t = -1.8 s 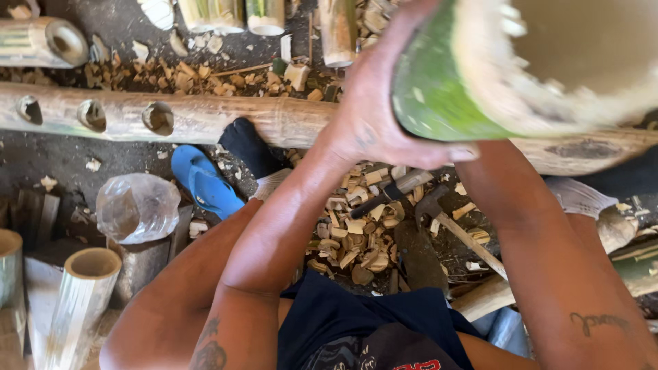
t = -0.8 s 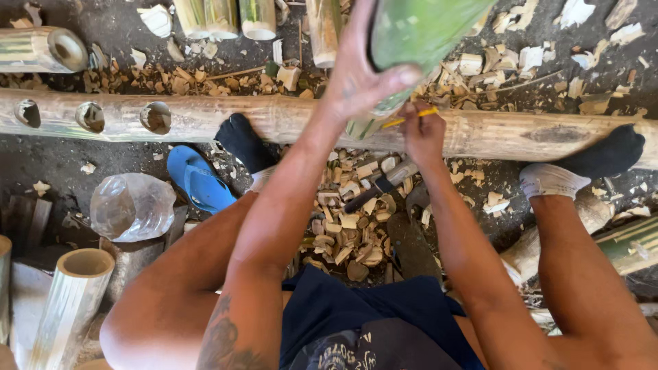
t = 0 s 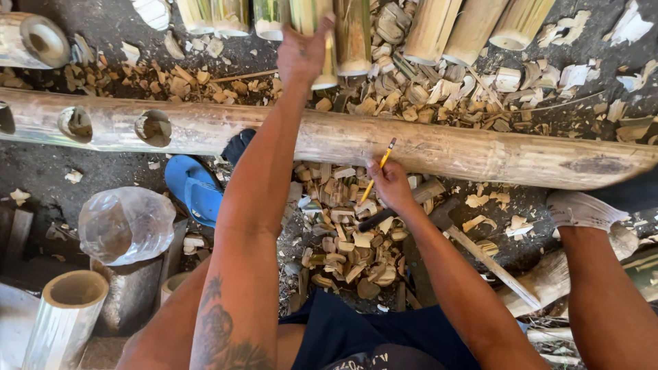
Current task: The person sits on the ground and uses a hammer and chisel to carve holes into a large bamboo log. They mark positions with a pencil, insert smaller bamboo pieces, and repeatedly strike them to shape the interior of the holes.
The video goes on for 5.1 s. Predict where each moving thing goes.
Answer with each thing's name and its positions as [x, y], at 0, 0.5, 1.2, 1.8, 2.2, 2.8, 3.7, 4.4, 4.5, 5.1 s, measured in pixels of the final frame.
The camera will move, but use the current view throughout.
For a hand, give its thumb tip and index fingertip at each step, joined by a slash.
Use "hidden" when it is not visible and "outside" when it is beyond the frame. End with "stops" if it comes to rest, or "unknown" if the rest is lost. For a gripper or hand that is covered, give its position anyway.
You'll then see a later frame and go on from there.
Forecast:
short green bamboo tube: [315, 31] [330, 22] [318, 33] stops
yellow pencil: [378, 171] [372, 173] [374, 195] [376, 216] stops
wooden-handled chisel: [389, 214] [389, 214] [404, 200] [422, 195] [361, 126] [332, 128] [336, 140] [328, 125] [325, 125] [324, 111]
claw hammer: [479, 253] [479, 253] [479, 253] [497, 319] [474, 279] [446, 239] [417, 168] [270, 250] [236, 279] [197, 218]
left hand: [330, 20]/[289, 24] [330, 54]/[309, 8] [395, 204]/[396, 174] [419, 200]/[417, 166] [379, 91]/[338, 58] [344, 94]/[336, 83] [370, 106]/[363, 96] [360, 90]/[356, 81] [364, 89]/[361, 82] [363, 92]/[350, 76]
right hand: [368, 162]/[372, 177] [359, 170]/[368, 178] [406, 211]/[412, 210] [436, 227]/[444, 210] [446, 168]/[445, 169] [434, 168]/[433, 175] [437, 136]/[458, 104] [360, 142]/[367, 113] [366, 153]/[374, 134] [287, 160]/[294, 119]

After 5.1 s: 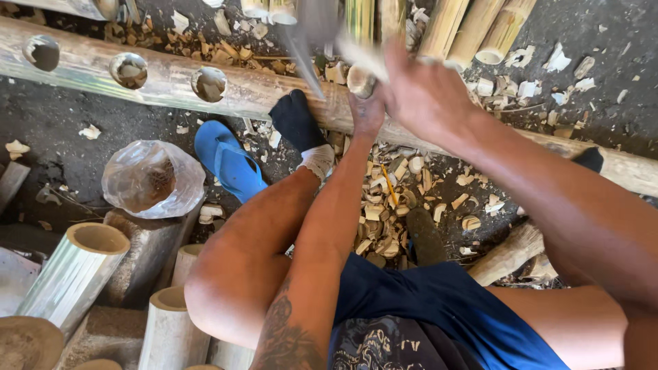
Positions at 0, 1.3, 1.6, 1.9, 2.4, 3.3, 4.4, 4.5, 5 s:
wooden-handled chisel: [363, 87] [368, 101] [363, 96] [397, 67] [452, 85] [479, 125] [475, 123] [471, 120] [464, 122]
claw hammer: [368, 60] [408, 103] [456, 162] [439, 175] [502, 173] [637, 214] [518, 198] [476, 175] [465, 179]
left hand: [383, 87]/[373, 74] [373, 90]/[366, 82] [367, 74]/[365, 75] [415, 55]/[412, 45] [480, 93]/[481, 57] [471, 146]/[491, 119] [466, 144]/[478, 121] [465, 145]/[482, 118] [458, 141]/[477, 115]
right hand: [386, 71]/[393, 43] [415, 131]/[423, 114] [442, 161]/[447, 171] [426, 173]/[430, 173] [488, 171]/[486, 180] [624, 187]/[618, 183] [502, 181]/[504, 176] [472, 185]/[474, 179] [451, 184]/[452, 180]

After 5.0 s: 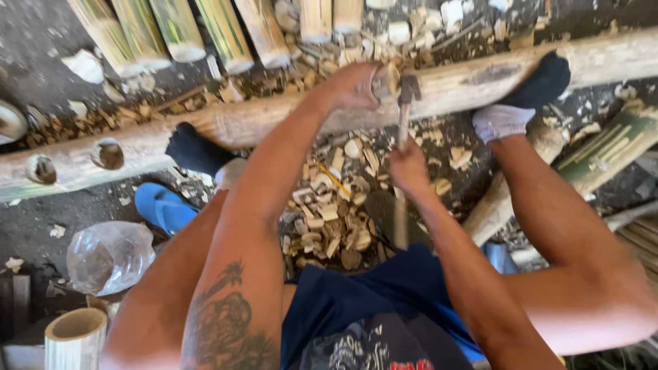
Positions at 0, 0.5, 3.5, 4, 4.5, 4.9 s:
wooden-handled chisel: [377, 83] [365, 120] hidden [269, 85] stops
claw hammer: [402, 144] [401, 141] hidden [222, 67] [194, 79] [233, 86]
left hand: [378, 106]/[389, 70] [380, 139]/[391, 107] unknown

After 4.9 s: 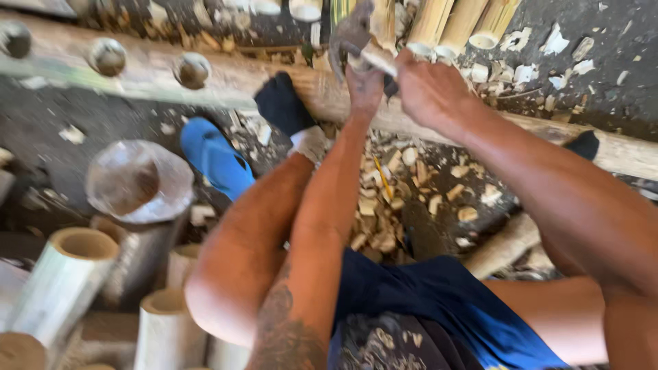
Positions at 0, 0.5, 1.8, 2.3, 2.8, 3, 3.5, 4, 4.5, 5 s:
wooden-handled chisel: [368, 72] [371, 65] hidden hidden [436, 90] [471, 88] [492, 93] [499, 103] stops
claw hammer: [382, 62] [363, 24] [458, 156] [452, 154] [454, 155] [457, 156] [608, 143] [627, 159] [638, 198] [654, 204]
right hand: [416, 76]/[408, 56] [395, 41]/[401, 45] [449, 164]/[454, 157] [446, 166]/[449, 157] [447, 165]/[452, 158] [450, 164]/[453, 154] [586, 136]/[602, 121] [551, 147]/[556, 133] [615, 170]/[611, 169] [619, 185]/[620, 182]

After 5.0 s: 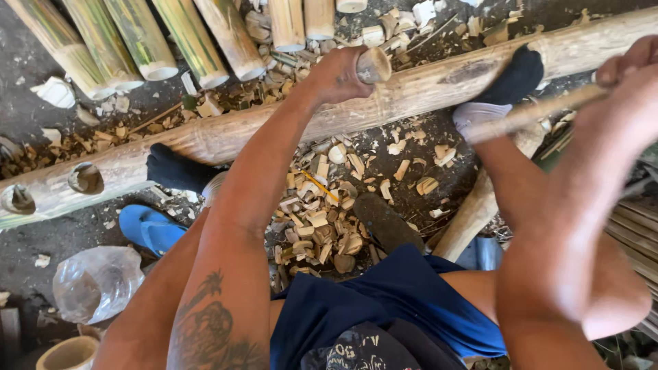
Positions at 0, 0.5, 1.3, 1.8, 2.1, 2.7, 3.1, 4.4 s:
wooden-handled chisel: [365, 69] [367, 69] [347, 77] [344, 79] [323, 66] [309, 81] [358, 83] [360, 90]
claw hammer: [586, 95] [594, 102] [403, 118] [381, 149] [386, 144] [399, 142] [443, 118] [505, 115]
left hand: [372, 94]/[372, 50] [371, 91]/[373, 52] [359, 94]/[359, 50] [359, 97]/[338, 53] [355, 69]/[346, 46] [341, 61]/[333, 71] [360, 109]/[367, 45] [358, 115]/[368, 78]
right hand: [539, 89]/[541, 85] [514, 102]/[522, 91] [396, 126]/[399, 116] [373, 157]/[375, 151] [376, 154]/[380, 147] [388, 149]/[390, 146] [410, 137]/[422, 108] [470, 133]/[474, 129]

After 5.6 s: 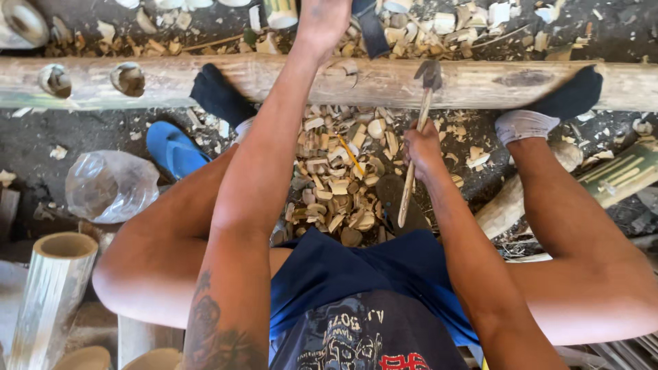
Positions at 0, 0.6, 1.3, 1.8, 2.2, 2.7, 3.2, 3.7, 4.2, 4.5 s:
wooden-handled chisel: [365, 15] [276, 61] [279, 63] [282, 58] [284, 45] [283, 45] [288, 45] [290, 50] [317, 64] [330, 46]
claw hammer: [421, 125] [418, 124] [417, 126] [402, 93] [273, 17] outside outside [328, 23] [352, 41] [410, 97]
left hand: [347, 2]/outside [281, 44]/[267, 37] [284, 49]/[270, 37] [291, 44]/[278, 34] [303, 41]/[296, 35] [306, 42]/[297, 37] [309, 45]/[303, 39] [308, 46]/[305, 40] [335, 57]/[328, 46] [348, 44]/[342, 28]
right hand: [406, 135]/[412, 128] [403, 132]/[410, 126] [403, 135]/[409, 127] [390, 93]/[393, 88] [313, 39]/[309, 27] [288, 20]/[288, 0] [239, 1]/outside outside [364, 68]/[365, 56] [400, 96]/[404, 94]

